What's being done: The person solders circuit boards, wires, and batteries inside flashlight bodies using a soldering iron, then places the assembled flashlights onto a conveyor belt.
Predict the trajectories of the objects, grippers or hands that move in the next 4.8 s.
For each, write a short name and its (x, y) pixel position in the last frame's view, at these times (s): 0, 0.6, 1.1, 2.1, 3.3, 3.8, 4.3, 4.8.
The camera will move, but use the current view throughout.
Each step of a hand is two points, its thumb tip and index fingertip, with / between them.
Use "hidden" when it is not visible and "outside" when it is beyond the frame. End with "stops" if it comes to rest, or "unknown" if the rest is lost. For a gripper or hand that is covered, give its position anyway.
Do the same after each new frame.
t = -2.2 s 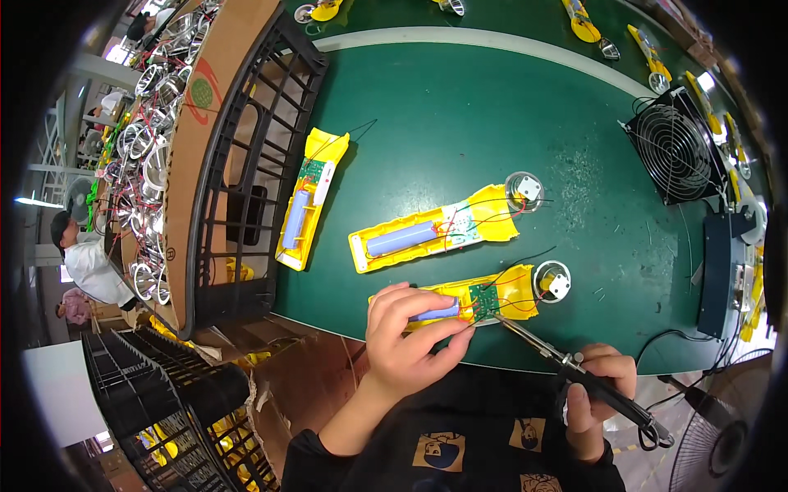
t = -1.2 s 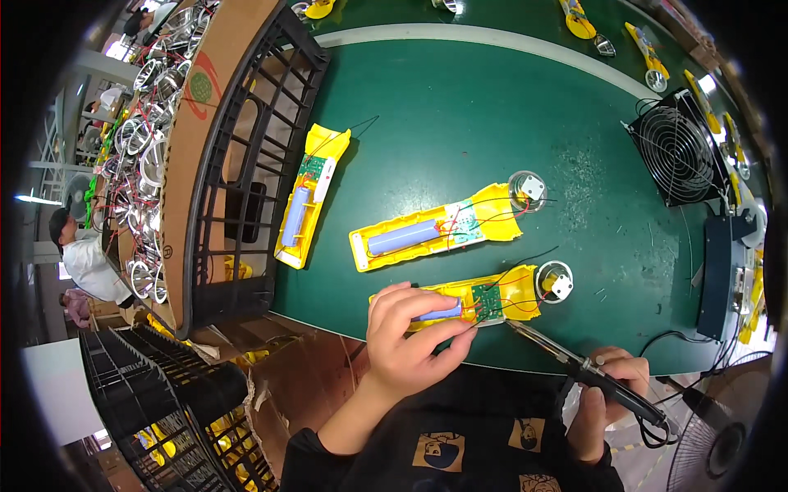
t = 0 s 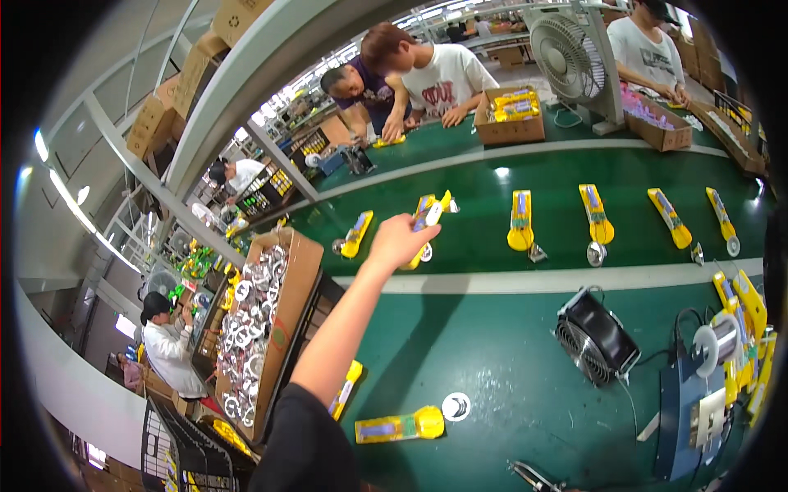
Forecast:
black soldering iron: (537, 478) hidden hidden (593, 488) outside outside outside outside
yellow flashlight body: (430, 215) (439, 234) stops
yellow flashlight body: (357, 234) (357, 234) (356, 229) (452, 478) (421, 476) (421, 470) stops
left hand: (439, 234)/(417, 237) (416, 216)/(405, 219) (363, 239)/(349, 233) (452, 468)/(471, 477) (418, 475)/(421, 464) (423, 482)/(420, 476) stops
right hand: outside/(568, 491) outside (557, 486)/(569, 475) (587, 488)/(601, 479) outside/(608, 488) outside outside outside

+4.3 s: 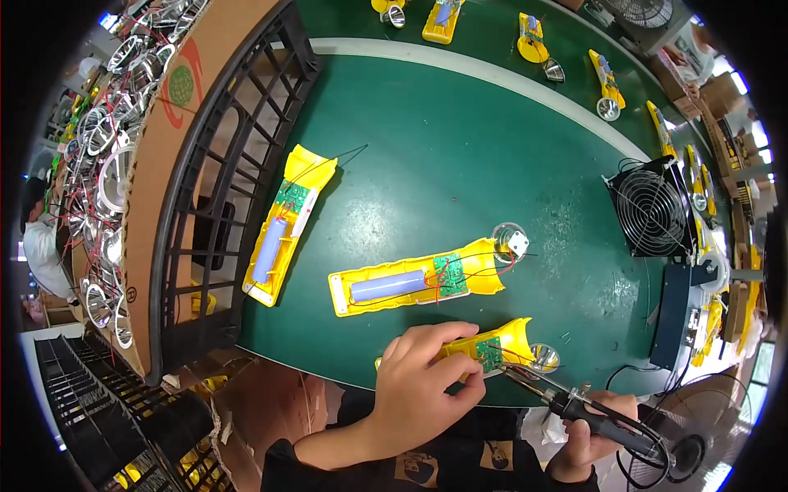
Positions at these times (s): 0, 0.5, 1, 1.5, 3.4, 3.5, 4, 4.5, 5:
left hand: (469, 373)/(469, 370) (469, 373)/(468, 370) (471, 373)/(468, 370) (470, 371)/(467, 367) (459, 382)/(465, 378) (459, 382)/(465, 378) (455, 384)/(468, 374) (459, 378)/(472, 373) (468, 375)/(480, 370)
right hand: (566, 422)/(592, 403) (564, 422)/(587, 402) (562, 419)/(586, 402) (591, 436)/(610, 417) (580, 432)/(600, 417) (581, 430)/(601, 416) (576, 425)/(598, 409) stops

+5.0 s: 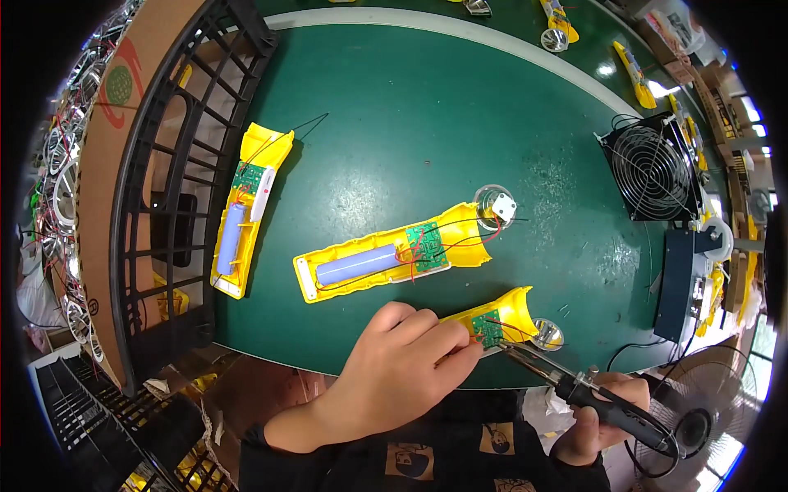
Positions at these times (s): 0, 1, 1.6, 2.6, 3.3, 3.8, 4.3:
black soldering iron: (593, 399) (591, 399) (589, 398) (617, 408) (639, 350) (605, 278) hidden
yellow flashlight body: (467, 331) (468, 331) (467, 331) (467, 332) (503, 278) outside outside
left hand: (458, 358)/(470, 353) (455, 358)/(466, 354) (456, 358)/(464, 354) (458, 356)/(468, 350) (470, 329)/(466, 254) outside outside
right hand: (577, 407)/(600, 389) (580, 408)/(600, 389) (573, 406)/(597, 390) (617, 424)/(627, 403) (645, 360)/(641, 349) (622, 315)/(628, 308) (621, 316)/(626, 311)

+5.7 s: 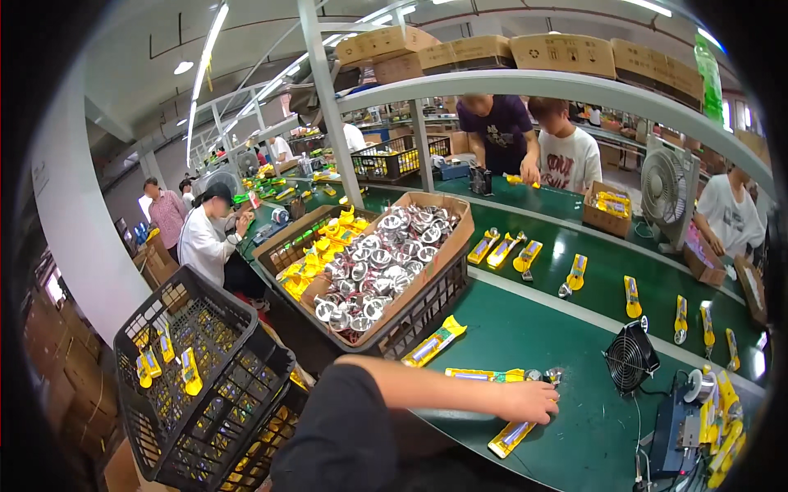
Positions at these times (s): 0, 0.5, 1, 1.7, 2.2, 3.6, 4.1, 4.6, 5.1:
black soldering iron: (639, 474) (613, 479) (599, 486) (592, 481) (563, 461) (549, 459) (571, 464) (589, 477) (581, 474)
yellow flashlight body: (520, 427) (521, 417) (484, 417) stops
left hand: (531, 418)/(541, 419) (501, 440)/(513, 411) (462, 422)/(484, 404) (486, 430)/(490, 423) (483, 430)/(486, 422) (484, 429)/(483, 423) (484, 428)/(486, 421) (414, 441)/(421, 436) (462, 443)/(468, 435)
right hand: outside (614, 477)/(615, 477) (593, 482)/(609, 478) (593, 476)/(600, 482) (557, 459)/(573, 463) (536, 455)/(556, 458) (574, 457)/(583, 465) (587, 476)/(597, 476) (581, 472)/(593, 473)

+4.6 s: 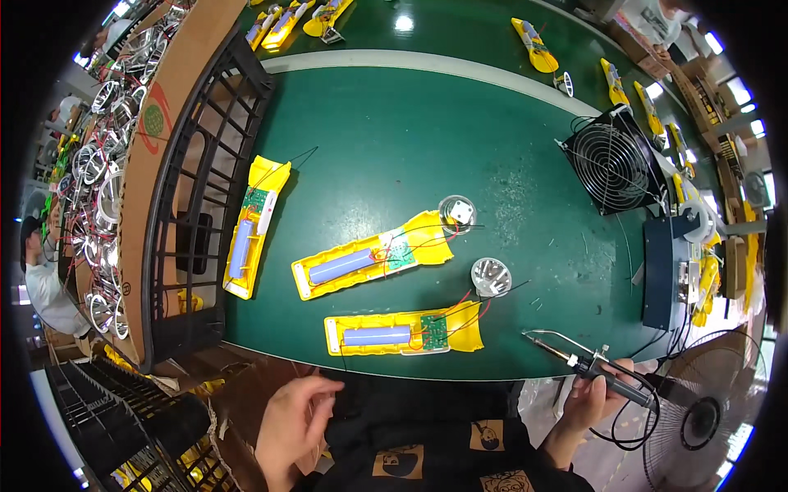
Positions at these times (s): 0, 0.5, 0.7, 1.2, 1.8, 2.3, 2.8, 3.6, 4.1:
black soldering iron: (601, 374) (593, 381) (577, 385) (549, 379) (547, 376) (546, 378) (545, 378) (559, 378) (570, 379)
left hand: (328, 401)/(332, 389) (395, 389)/(397, 384) (404, 370)/(410, 366) (413, 361)/(415, 355) (417, 360)/(417, 351) unknown
right hand: (600, 378)/(609, 367) (597, 387)/(607, 372) (579, 393)/(588, 376) (543, 386)/(561, 363) (541, 385)/(560, 362) (537, 386)/(556, 362) (537, 386)/(559, 363) (555, 386)/(575, 365) (572, 388)/(582, 369)

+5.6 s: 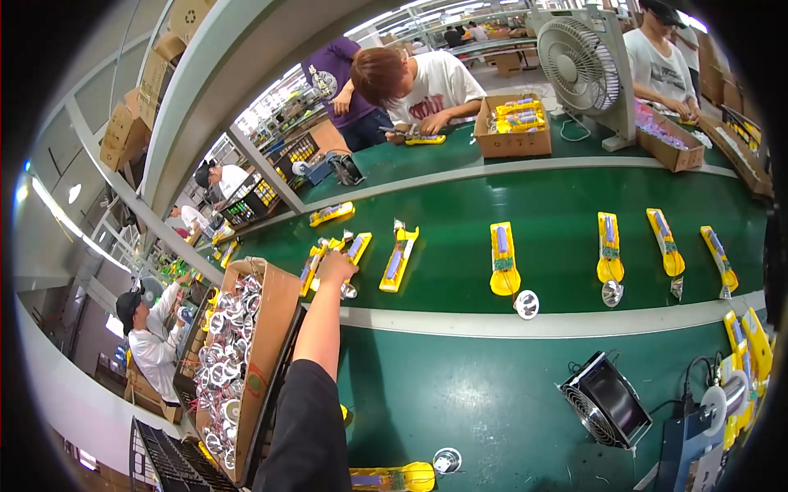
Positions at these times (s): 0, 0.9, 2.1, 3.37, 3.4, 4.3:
yellow flashlight body: (352, 255) (456, 489) outside outside stops
left hand: (358, 270)/(339, 256) (455, 459)/(472, 461) outside outside stops

